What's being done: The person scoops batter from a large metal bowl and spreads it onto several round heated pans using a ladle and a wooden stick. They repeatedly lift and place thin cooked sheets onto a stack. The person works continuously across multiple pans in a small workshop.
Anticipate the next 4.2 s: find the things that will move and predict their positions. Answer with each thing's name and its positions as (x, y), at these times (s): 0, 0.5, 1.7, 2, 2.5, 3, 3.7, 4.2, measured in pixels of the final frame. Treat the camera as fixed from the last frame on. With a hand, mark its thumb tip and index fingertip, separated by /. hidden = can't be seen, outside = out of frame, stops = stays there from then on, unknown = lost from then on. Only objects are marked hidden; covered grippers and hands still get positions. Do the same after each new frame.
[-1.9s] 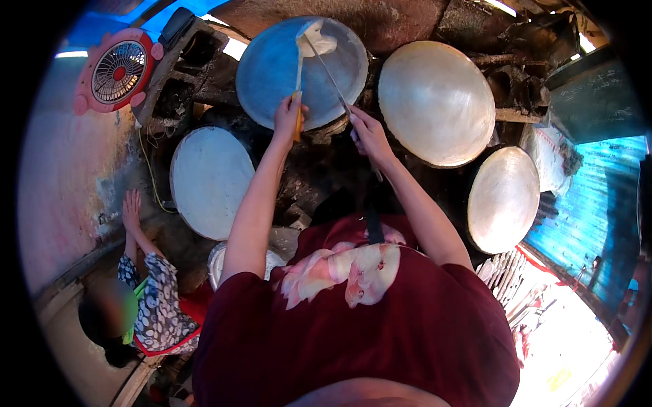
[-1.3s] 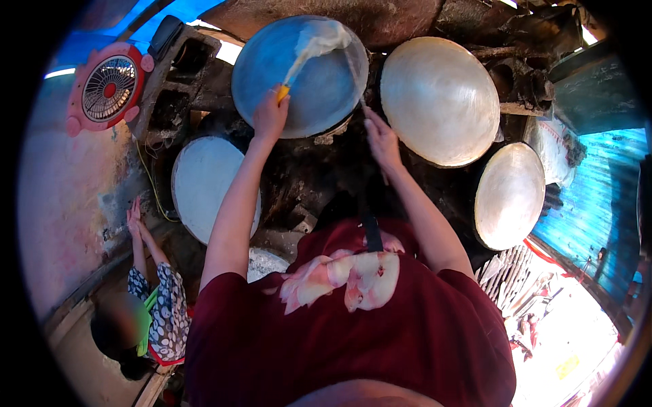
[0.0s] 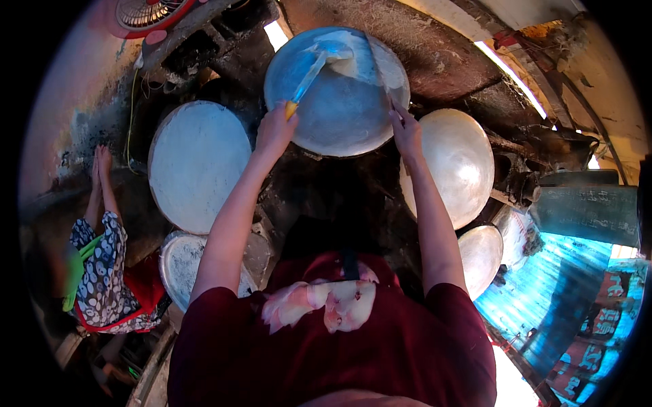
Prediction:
metal ladle with yellow handle: (311, 76) (288, 87) (288, 115) (284, 134) (300, 152) (304, 162) (314, 174) (221, 253)
long flat wooden stick: (386, 90) (350, 99) (356, 115) (353, 98) (350, 86) (377, 91) (379, 124) (290, 154)
left hand: (293, 116)/(283, 107) (282, 128)/(274, 124) (292, 163)/(282, 155) (285, 179)/(274, 171) (296, 198)/(286, 189) (304, 208)/(296, 207) (308, 224)/(301, 217) (258, 285)/(257, 288)
right hand: (383, 112)/(384, 101) (366, 115)/(367, 104) (376, 118)/(369, 104) (389, 105)/(382, 93) (385, 97)/(375, 89) (396, 97)/(386, 88) (397, 139)/(387, 124) (294, 161)/(291, 145)

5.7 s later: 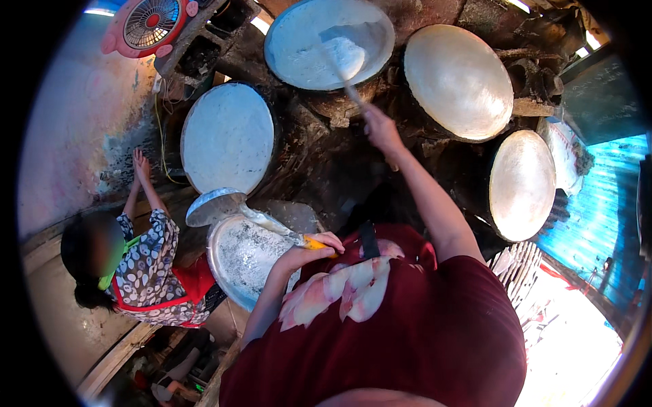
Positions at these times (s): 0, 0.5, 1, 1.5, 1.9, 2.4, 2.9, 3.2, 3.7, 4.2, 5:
metal ladle with yellow handle: (263, 221) (271, 195) (266, 201) (309, 117) (318, 124) (305, 76) (308, 64) (302, 57) (284, 83) (265, 125) (252, 257)
long flat wooden stick: (357, 99) (378, 67) (334, 51) (388, 68) (364, 81) (372, 68) (350, 81) (374, 83) (364, 75) (350, 80) (318, 91)
left hand: (333, 253)/(340, 253) (339, 235)/(346, 235) (336, 225)/(343, 224) (335, 180)/(339, 169) (318, 154)/(331, 155) (308, 92)/(319, 93) (315, 78)/(320, 82) (295, 77)/(311, 73) (283, 107)/(298, 101) (265, 159)/(280, 146) (268, 281)/(272, 267)
right hand: (368, 112)/(365, 103) (382, 92)/(384, 72) (354, 59)/(351, 45) (382, 73)/(383, 63) (375, 92)/(376, 78) (386, 82)/(382, 69) (361, 103)/(357, 90) (397, 117)/(397, 100) (379, 96)/(378, 82) (365, 92)/(360, 80) (338, 95)/(329, 90)

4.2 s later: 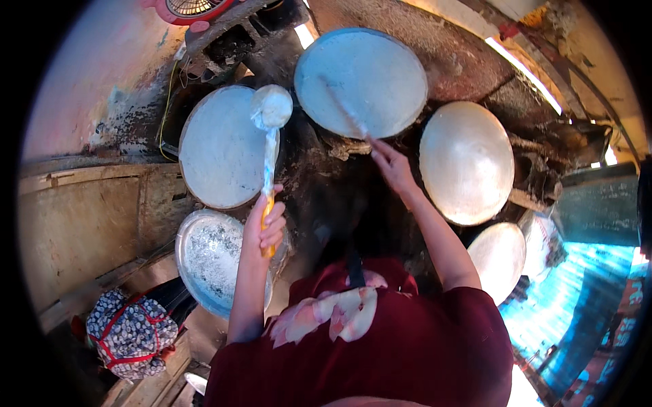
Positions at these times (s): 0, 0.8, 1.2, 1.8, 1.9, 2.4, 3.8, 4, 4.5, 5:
metal ladle with yellow handle: (271, 163) (225, 277) (231, 312) (245, 298) (249, 304) (209, 346) (325, 260) (429, 221) (478, 173) (475, 153)
long flat wooden stick: (365, 134) (332, 141) (270, 286) (267, 284) (273, 292) (232, 318) (450, 246) (473, 254) (474, 225) (474, 219)
left hand: (261, 197)/(279, 189) (234, 301)/(241, 292) (238, 323)/(246, 318) (250, 305)/(257, 303) (250, 312)/(257, 309) (222, 362)/(225, 355) (302, 284)/(319, 291) (402, 243)/(406, 249) (460, 185)/(454, 183) (446, 166)/(449, 153)
right hand: (375, 152)/(374, 137) (350, 155)/(342, 143) (277, 288)/(275, 281) (273, 289)/(272, 285) (281, 293)/(280, 288) (257, 326)/(250, 316) (448, 266)/(447, 249) (472, 266)/(472, 253) (469, 236)/(470, 224) (465, 235)/(471, 228)

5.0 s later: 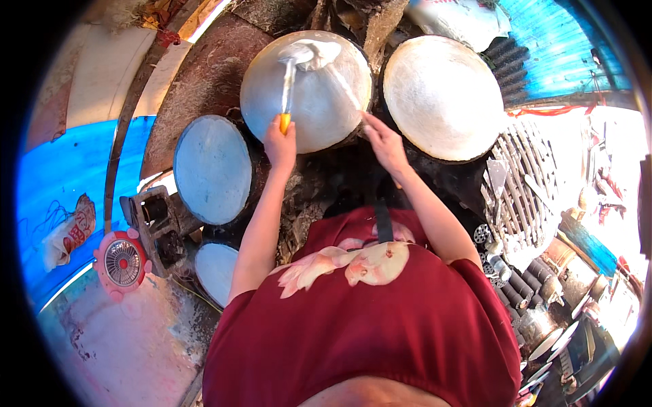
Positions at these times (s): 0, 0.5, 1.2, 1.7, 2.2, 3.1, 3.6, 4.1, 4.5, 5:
metal ladle with yellow handle: (288, 86) (260, 102) (252, 129) (267, 119) (261, 117) (285, 158) (287, 159) (298, 174) (306, 177) (279, 200)
long flat wooden stick: (359, 108) (340, 97) (328, 85) (313, 92) (326, 84) (331, 84) (308, 91) (326, 76) (324, 68) (343, 135)
left hand: (293, 124)/(281, 116) (267, 135)/(258, 129) (265, 160)/(256, 157) (276, 152)/(266, 148) (274, 153)/(266, 152) (305, 193)/(295, 191) (308, 194)/(294, 189) (319, 210)/(309, 208) (324, 215)/(314, 211) (308, 230)/(305, 228)
right hand: (371, 126)/(370, 114) (357, 120)/(354, 107) (345, 100)/(340, 87) (335, 104)/(330, 93) (332, 91)/(327, 81) (347, 82)/(335, 77) (341, 80)/(327, 78) (346, 71)/(331, 70) (355, 75)/(342, 70) (344, 146)/(330, 129)

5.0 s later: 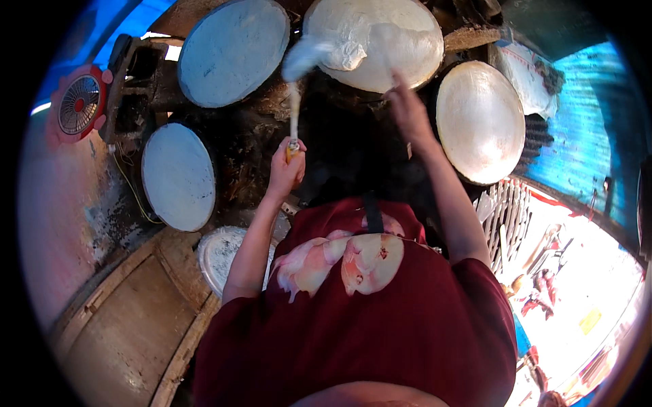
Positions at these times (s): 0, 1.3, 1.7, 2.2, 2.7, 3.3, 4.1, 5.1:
metal ladle with yellow handle: (294, 107) (286, 162) (282, 163) (270, 162) (248, 191) (300, 93) (335, 94) (368, 37)
long flat wooden stick: (397, 90) (369, 111) (351, 101) (401, 99) (421, 52) (431, 80) (404, 82) (426, 95)
left hand: (303, 153)/(301, 150) (316, 208)/(327, 213) (319, 219)/(329, 219) (326, 219)/(335, 217) (315, 220)/(325, 218) (342, 160)/(350, 145) (323, 114)/(338, 118) (344, 52)/(370, 51)
right hand: (391, 99)/(390, 77) (368, 122)/(370, 108) (361, 127)/(362, 113) (397, 129)/(405, 110) (414, 60)/(417, 50) (423, 89)/(426, 80) (411, 101)/(414, 88) (422, 117)/(425, 106)

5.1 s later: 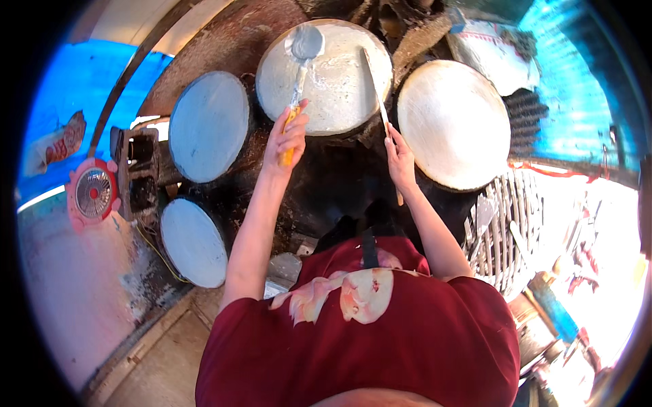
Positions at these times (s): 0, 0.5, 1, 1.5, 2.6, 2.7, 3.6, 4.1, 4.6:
metal ladle with yellow handle: (297, 92) (255, 207) (282, 338) (302, 337) (279, 380) (274, 392) (286, 307) (460, 153) (462, 132)
long flat wooden stick: (384, 118) (352, 131) (309, 260) (300, 316) (270, 351) (254, 363) (335, 244) (497, 192) (478, 186)
left hand: (283, 114)/(303, 104) (261, 240)/(274, 225) (292, 346)/(293, 336) (307, 339)/(311, 334) (294, 387)/(292, 379) (293, 400)/(293, 391) (290, 325)/(302, 325) (434, 185)/(425, 184) (449, 144)/(447, 136)
right hand: (386, 142)/(388, 129) (371, 141)/(359, 136) (329, 264)/(326, 261) (301, 315)/(303, 311) (293, 346)/(285, 342) (287, 357)/(274, 356) (361, 266)/(350, 249) (499, 208)/(494, 195) (472, 202)/(476, 194)

